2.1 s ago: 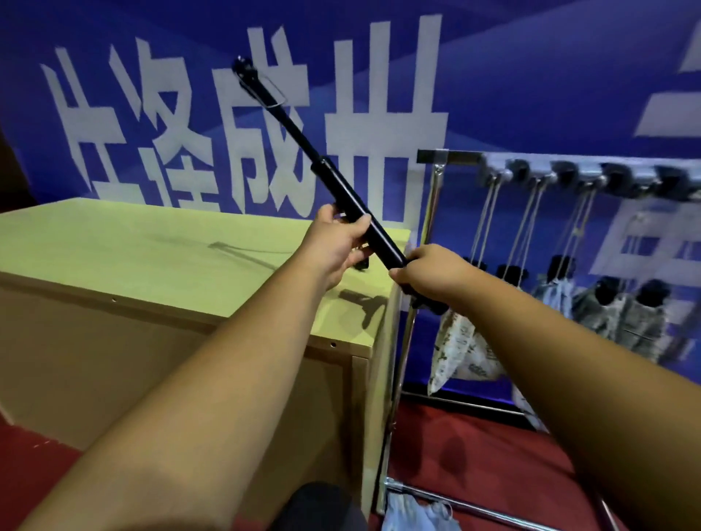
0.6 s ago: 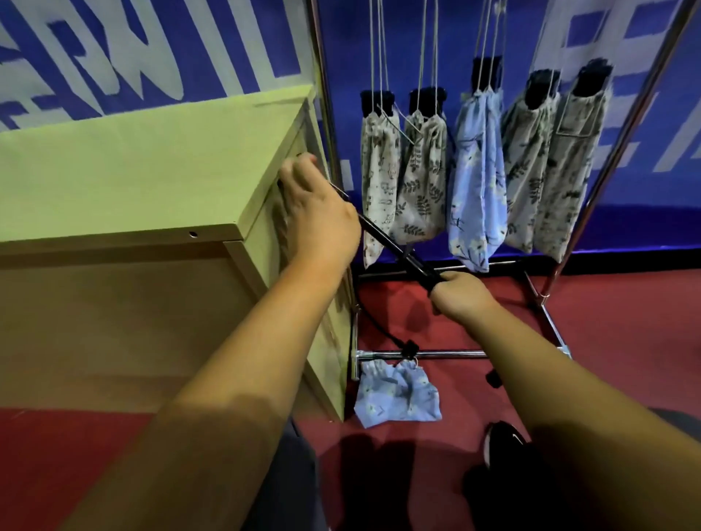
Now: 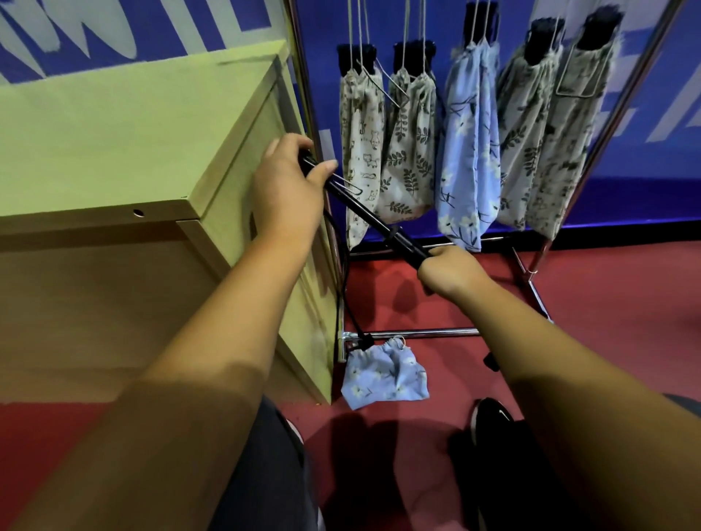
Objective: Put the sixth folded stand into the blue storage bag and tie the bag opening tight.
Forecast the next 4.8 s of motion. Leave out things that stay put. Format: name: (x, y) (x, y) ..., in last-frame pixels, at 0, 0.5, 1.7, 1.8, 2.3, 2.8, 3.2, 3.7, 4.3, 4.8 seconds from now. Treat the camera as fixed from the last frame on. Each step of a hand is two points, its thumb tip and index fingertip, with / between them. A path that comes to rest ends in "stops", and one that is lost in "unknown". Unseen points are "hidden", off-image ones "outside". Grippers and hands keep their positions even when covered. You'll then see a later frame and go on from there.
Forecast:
black folding stand (hand pump): (407, 247) (410, 262) (441, 198) (443, 199) (441, 186) (448, 191) (446, 186) (449, 191) (411, 231) (414, 251)
left hand: (329, 158)/(309, 144) (373, 184)/(362, 184) (404, 266)/(405, 272) (408, 272)/(406, 276) (414, 297)/(410, 287) (412, 304)/(400, 282) (418, 305)/(414, 285) (427, 305)/(415, 281) (405, 325)/(400, 305) (413, 334)/(401, 306)
right hand: (430, 277)/(423, 281) (409, 271)/(405, 266) (424, 181)/(441, 183) (424, 195)/(433, 196) (423, 189)/(425, 186) (421, 183)/(426, 185) (423, 192)/(427, 189) (432, 193)/(430, 186) (391, 213)/(397, 220) (397, 235)/(404, 250)

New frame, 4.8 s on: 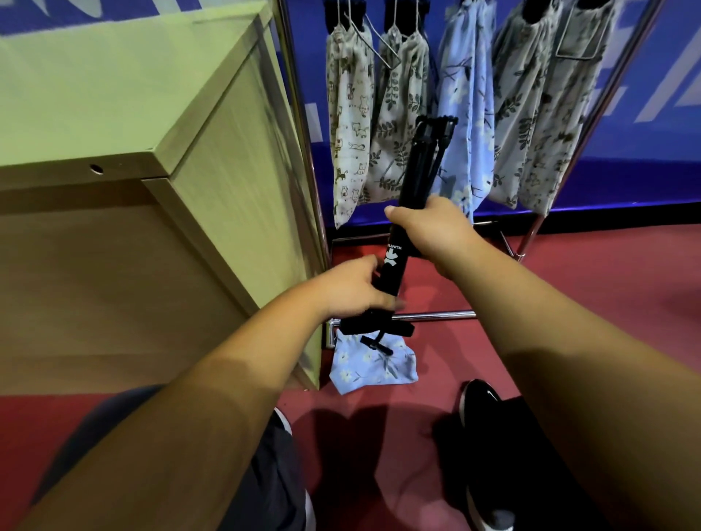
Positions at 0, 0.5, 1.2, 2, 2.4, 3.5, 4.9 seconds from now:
black folding stand (hand pump): (405, 224) (419, 254) (447, 328) (428, 352) (420, 351) (403, 287) (408, 321)
light blue floral drawstring bag: (372, 363) (372, 363) (372, 363) (379, 363) (383, 348) (351, 299) (352, 313)
left hand: (404, 311)/(392, 283) (369, 304)/(377, 284) (371, 290)/(379, 277) (358, 347)/(355, 345) (379, 331)/(380, 329) (336, 228)/(330, 233) (344, 251)/(341, 260)
right hand: (388, 208)/(395, 223) (406, 251)/(398, 216) (434, 319)/(438, 315) (405, 338)/(412, 343) (397, 327)/(395, 326) (381, 241)/(382, 245) (372, 264)/(365, 270)

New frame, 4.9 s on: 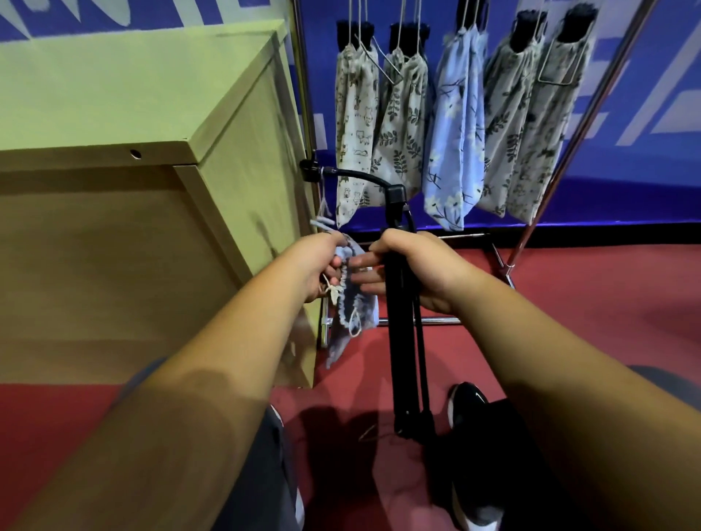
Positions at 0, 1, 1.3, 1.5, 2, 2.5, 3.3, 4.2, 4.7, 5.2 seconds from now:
black folding stand (hand pump): (401, 307) (427, 312) (440, 318) (443, 323) (451, 325) (457, 325) (431, 334) (444, 331) (454, 330) (453, 334)
light blue floral drawstring bag: (350, 298) (342, 279) (338, 287) (337, 279) (330, 281) (338, 280) (340, 314) (353, 304) (351, 301) (349, 298)
left hand: (344, 246)/(342, 253) (326, 227)/(346, 236) (324, 235)/(337, 242) (325, 236)/(330, 242) (328, 222)/(333, 236) (319, 234)/(325, 245) (327, 254)/(331, 247) (325, 250)/(324, 259) unknown
right hand: (370, 253)/(364, 260) (387, 269)/(379, 272) (393, 283)/(386, 291) (398, 288)/(390, 296) (403, 288)/(405, 294) (395, 277)/(404, 287) (377, 269)/(388, 286) (389, 259)/(398, 277) (389, 258)/(402, 272) (388, 268)/(405, 282)

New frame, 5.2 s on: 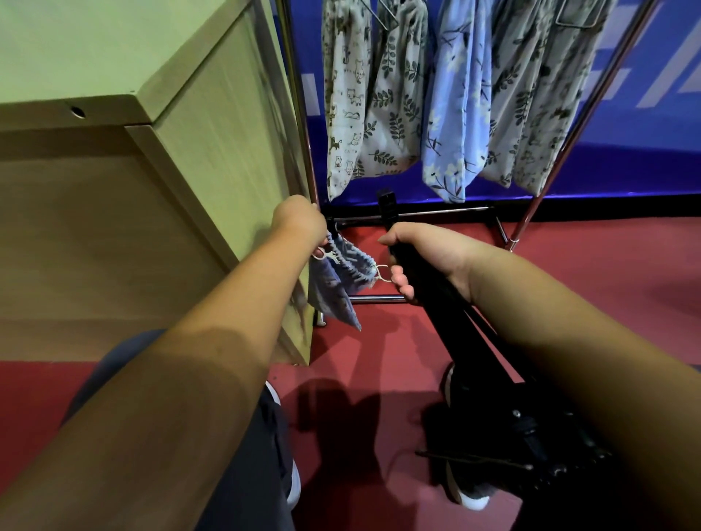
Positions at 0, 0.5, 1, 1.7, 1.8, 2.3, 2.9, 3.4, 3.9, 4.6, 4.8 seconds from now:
black folding stand (hand pump): (449, 315) (444, 324) (434, 335) (434, 349) (435, 349) (434, 338) (422, 343) (434, 306) (438, 275) (414, 225) (392, 190)
light blue floral drawstring bag: (340, 276) (334, 271) (342, 291) (343, 289) (354, 265) (354, 288) (364, 284) (344, 286) (347, 284) (343, 290) (352, 292)
left hand: (314, 216)/(318, 225) (309, 199)/(308, 216) (368, 212)/(376, 222) (360, 225)/(361, 230) (375, 219)/(377, 224) (383, 229)/(387, 234) (373, 229)/(378, 237) (389, 228)/(392, 236) (395, 238)/(412, 240) (398, 261)/(402, 246) (386, 244)/(397, 237)
right hand: (380, 245)/(398, 259) (375, 266)/(391, 280) (370, 288)/(378, 299) (364, 301)/(378, 312) (363, 302)/(377, 311) (385, 274)/(388, 288) (377, 289)/(375, 290) (391, 258)/(380, 268) (407, 260)/(387, 253) (415, 257)/(416, 265) (384, 308)/(399, 308)

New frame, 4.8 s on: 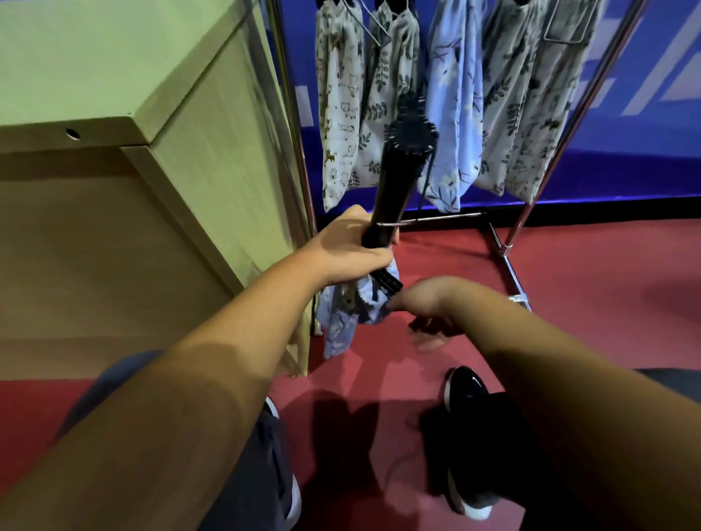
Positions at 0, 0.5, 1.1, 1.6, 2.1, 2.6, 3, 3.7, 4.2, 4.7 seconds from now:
black folding stand (hand pump): (389, 203) (367, 189) (341, 207) (365, 240) (391, 228) (390, 249) (371, 238) (387, 228) (387, 247) (384, 232)
light blue floral drawstring bag: (350, 304) (366, 302) (362, 305) (370, 311) (370, 282) (364, 314) (363, 261) (349, 294) (377, 272) (367, 309)
left hand: (384, 256)/(395, 249) (381, 246)/(395, 237) (371, 256)/(374, 246) (373, 285)/(364, 267) (351, 254)/(326, 236) (331, 216)/(319, 223) (340, 202)/(346, 179) (322, 141)/(314, 191) (337, 146)/(327, 202) (341, 162)/(312, 199)
right hand: (383, 319)/(398, 318) (400, 302)/(397, 307) (419, 224)/(412, 254) (397, 207)/(384, 235) (431, 204)/(428, 239) (427, 197)/(428, 231) (410, 183)/(397, 209) (482, 218)/(466, 227) (462, 190)/(455, 202) (496, 205)/(483, 209)

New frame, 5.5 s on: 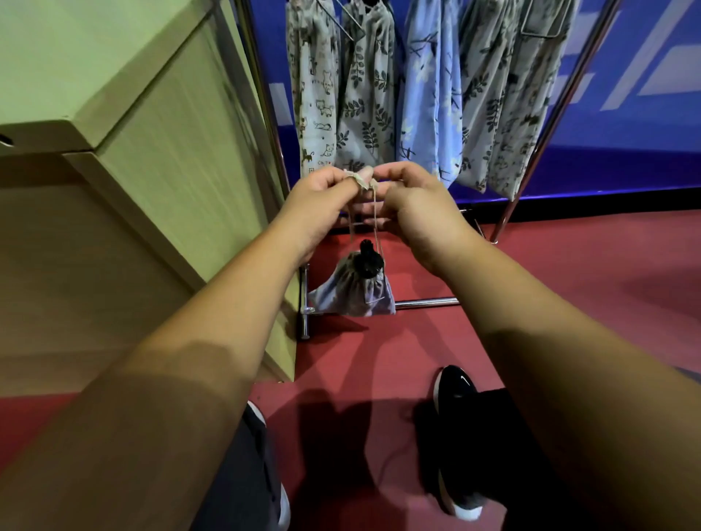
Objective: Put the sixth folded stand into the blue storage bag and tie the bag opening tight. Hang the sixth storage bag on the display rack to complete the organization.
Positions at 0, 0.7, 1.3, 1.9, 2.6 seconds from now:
black folding stand (hand pump): (368, 263) (393, 281) (513, 217) outside outside
light blue floral drawstring bag: (356, 290) (399, 347) (484, 347) outside (655, 30)
left hand: (373, 174)/(364, 188) (383, 204)/(390, 208) (543, 86)/(544, 84) outside outside
right hand: (381, 207)/(370, 183) (408, 194)/(400, 184) (605, 55)/(590, 61) outside outside

